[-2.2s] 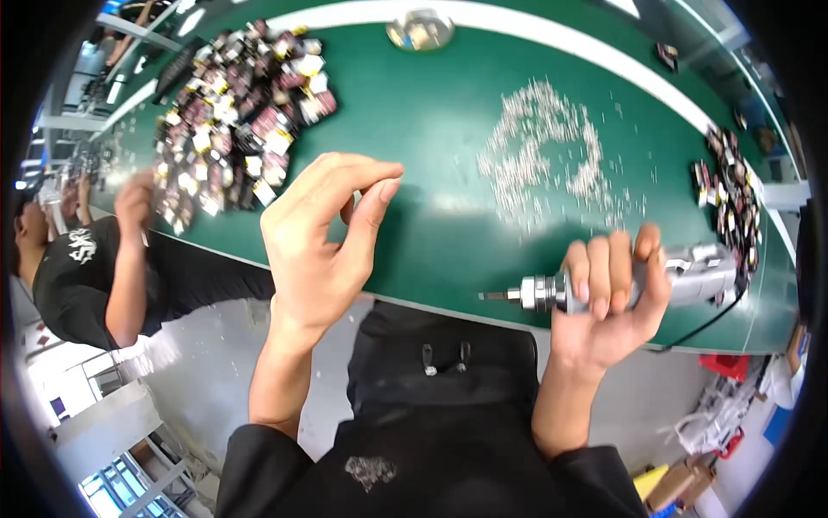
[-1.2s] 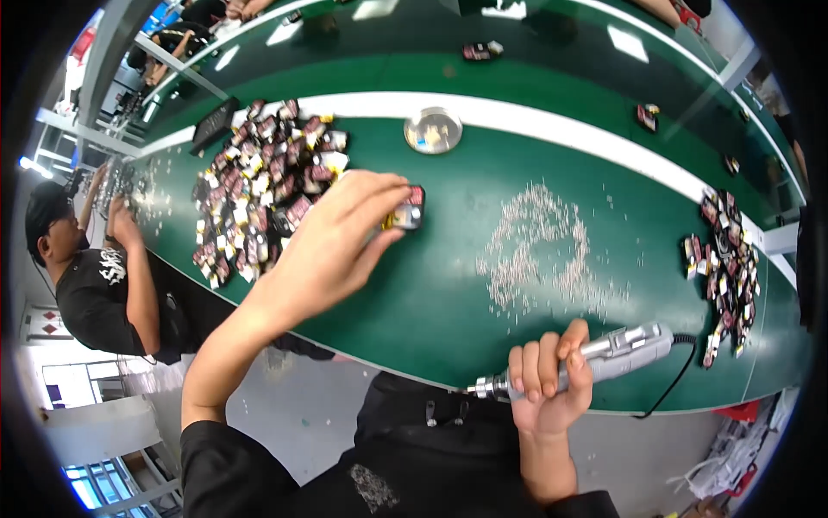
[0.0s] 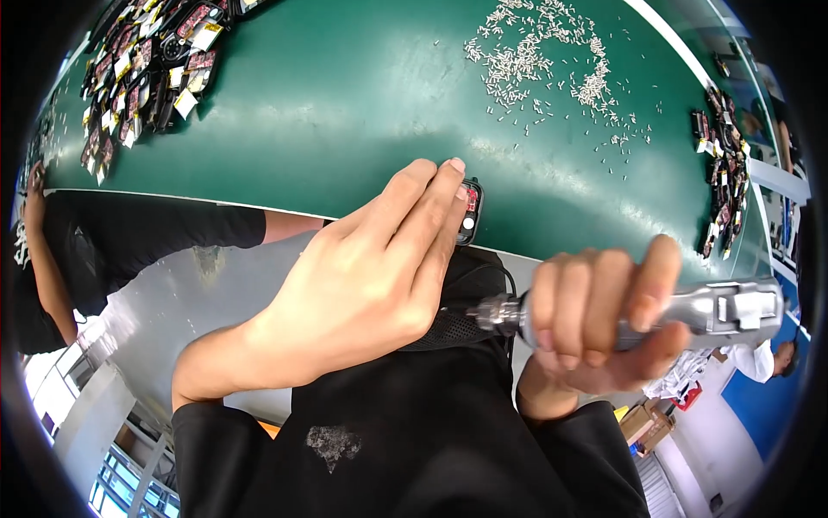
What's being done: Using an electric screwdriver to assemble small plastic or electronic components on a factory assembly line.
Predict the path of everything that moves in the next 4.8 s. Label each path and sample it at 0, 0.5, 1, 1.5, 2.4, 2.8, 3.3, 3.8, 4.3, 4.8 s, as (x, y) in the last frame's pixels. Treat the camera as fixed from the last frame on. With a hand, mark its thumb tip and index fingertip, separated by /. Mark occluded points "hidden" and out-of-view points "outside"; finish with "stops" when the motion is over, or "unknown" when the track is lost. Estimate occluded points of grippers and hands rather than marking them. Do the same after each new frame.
grey electric screwdriver: (647, 317) (644, 209) (663, 179) (699, 268) (654, 252) (658, 260) (656, 274) (656, 248) (670, 234) (674, 251)
black housing with red circuit board: (467, 211) (470, 214) (468, 197) (181, 28) hidden hidden hidden hidden hidden hidden
left hand: (414, 243)/(446, 197) (422, 238)/(453, 193) (424, 232)/(452, 188) (192, 58)/(186, 6) (396, 31)/(394, 37) (426, 194)/(427, 191) (448, 238)/(453, 255) (477, 214)/(467, 222) (461, 211)/(468, 184) (493, 216)/(488, 229)
right hand: (680, 322)/(638, 307) (738, 184)/(687, 173) (711, 151)/(650, 171) (717, 260)/(691, 243) (664, 243)/(640, 247) (711, 236)/(695, 241) (753, 267)/(736, 260) (736, 224)/(721, 219) (737, 218)/(724, 209) (746, 240)/(734, 233)

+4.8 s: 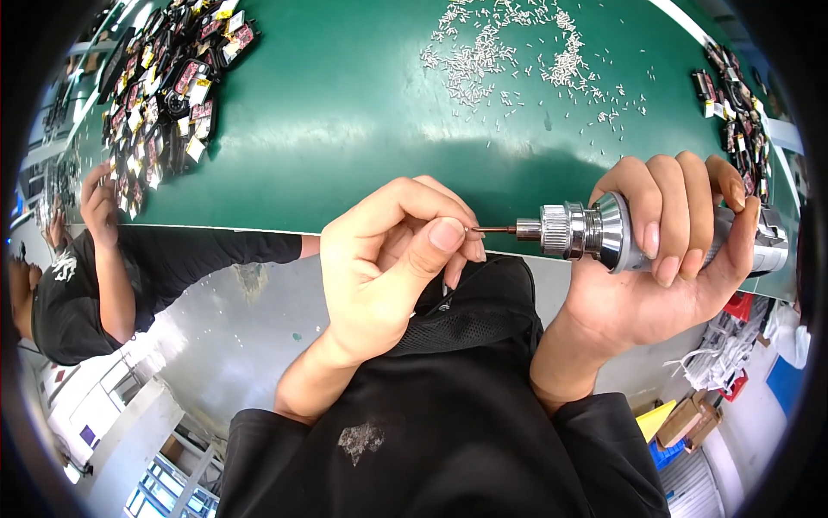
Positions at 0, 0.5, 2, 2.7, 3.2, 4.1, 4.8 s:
grey electric screwdriver: (670, 236) (668, 243) (635, 203) (628, 193) (628, 203) hidden (511, 266)
black housing with red circuit board: hidden hidden outside outside outside (305, 124) (431, 184)
left hand: (456, 220)/(463, 232) (469, 223)/(467, 233) outside outside outside (319, 140)/(302, 97) (401, 215)/(415, 169)
right hand: (758, 212)/(741, 206) (756, 219)/(735, 210) (616, 178)/(602, 182) (621, 166)/(601, 175) (628, 179)/(608, 183) unknown

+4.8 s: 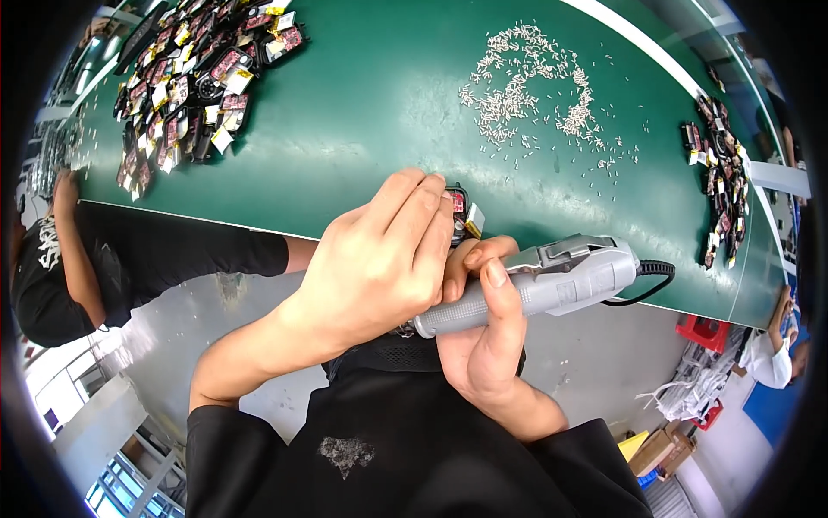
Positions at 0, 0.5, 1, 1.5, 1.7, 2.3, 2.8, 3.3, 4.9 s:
grey electric screwdriver: (524, 286) (621, 294) (601, 192) (587, 163) (621, 173) (652, 253) (657, 257) (653, 258) (651, 235)
left hand: (422, 237)/(444, 196) (423, 259)/(442, 215) (425, 250)/(438, 213) (422, 245)/(439, 206) (422, 259)/(444, 211) (299, 52)/(304, 14) (471, 43)/(482, 35) (416, 73)/(409, 75) (374, 131)/(384, 125)
right hand: (492, 266)/(479, 264) (694, 294)/(647, 276) (687, 153)/(627, 149) (619, 113)/(577, 144) (575, 177)/(575, 164) (661, 233)/(653, 223) (651, 247)/(646, 235) (654, 246)/(647, 236) (683, 206)/(676, 190)

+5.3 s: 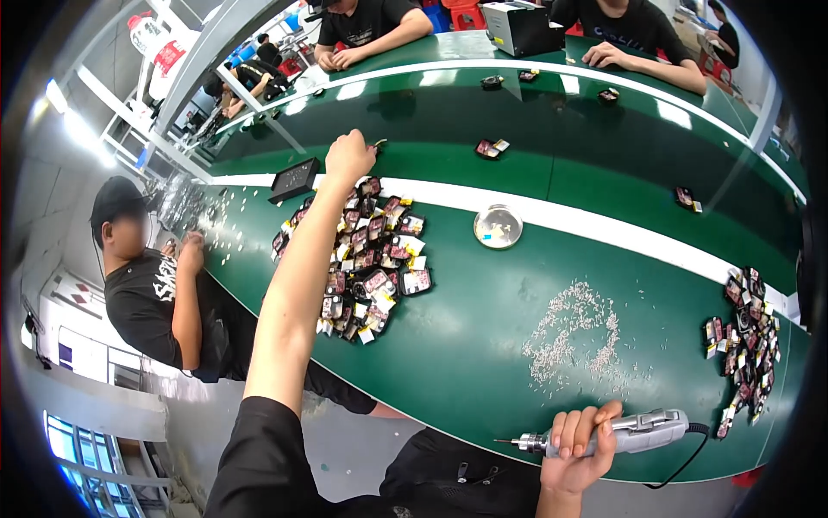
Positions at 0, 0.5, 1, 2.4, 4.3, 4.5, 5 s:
grey electric screwdriver: (611, 436) (609, 439) (524, 464) (526, 465) (647, 466) (638, 461) (641, 461)
black housing with red circuit board: (371, 150) (446, 221) (484, 402) (499, 424) (316, 243) hidden hidden
left hand: (376, 151)/(362, 145) (445, 239)/(446, 210) (468, 407)/(483, 393) (475, 437)/(486, 417) (334, 258)/(329, 235) (350, 255)/(349, 233) (511, 345)/(523, 338)
right hand: (610, 419)/(602, 420) (605, 431)/(597, 428) (501, 454)/(498, 451) (505, 462)/(506, 450) (662, 457)/(650, 446) (648, 450)/(639, 443) (645, 455)/(634, 450)

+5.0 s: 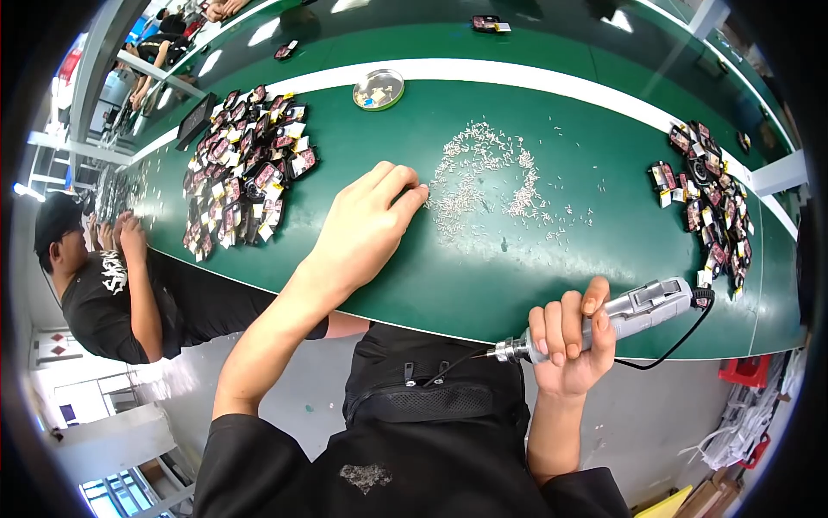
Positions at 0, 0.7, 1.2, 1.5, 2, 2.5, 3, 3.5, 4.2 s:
grey electric screwdriver: (603, 324) (586, 324) (516, 343) (520, 339) (507, 342) (561, 286) (551, 289) (543, 291) (478, 351)
black housing with red circuit board: (285, 51) (285, 51) (285, 51) (285, 51) (285, 51) (285, 51) (255, 70) (362, 148) (404, 259)
left hand: (410, 204)/(419, 192) (386, 233)/(386, 230) (388, 324)/(404, 334) (389, 324)/(407, 337) (417, 338)/(412, 346) (283, 195)/(290, 207) (259, 75)/(245, 72) (344, 171)/(357, 129) (378, 269)/(387, 252)
right hand: (605, 315)/(590, 309) (600, 302)/(584, 303) (578, 321)/(557, 317) (583, 317)/(561, 312) (559, 318)/(538, 308) (588, 256)/(569, 261) (539, 276)/(529, 279) (545, 275)/(536, 280) (462, 345)/(457, 341)

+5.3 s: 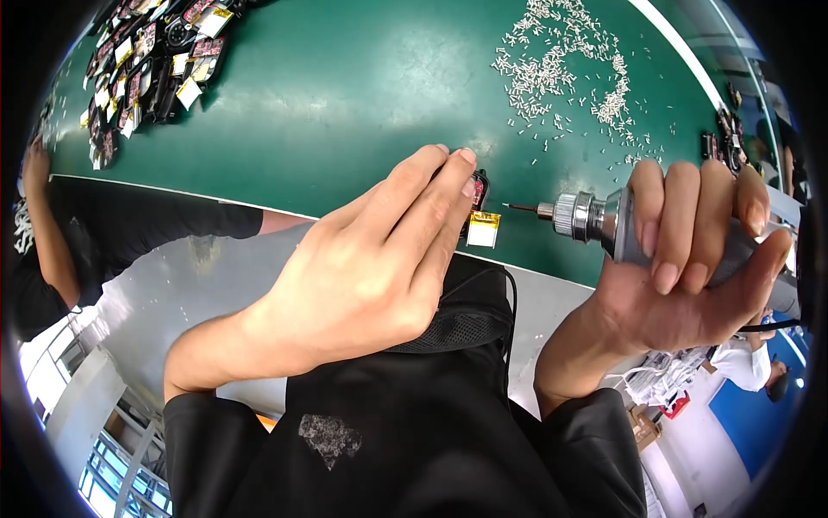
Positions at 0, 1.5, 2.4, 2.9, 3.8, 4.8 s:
grey electric screwdriver: (699, 240) (744, 296) (667, 276) (704, 303) (688, 302) (654, 242)
black housing with red circuit board: (476, 201) (195, 70) hidden hidden hidden hidden
left hand: (420, 232)/(453, 183) (279, 105)/(288, 27) (474, 50)/(490, 42) (521, 235)/(518, 228) (511, 253)/(507, 260) unknown
right hand: (789, 243)/(759, 228) (761, 302)/(740, 266) (672, 259)/(658, 258) (757, 300)/(746, 294) (750, 294)/(740, 296) (646, 219)/(631, 229)

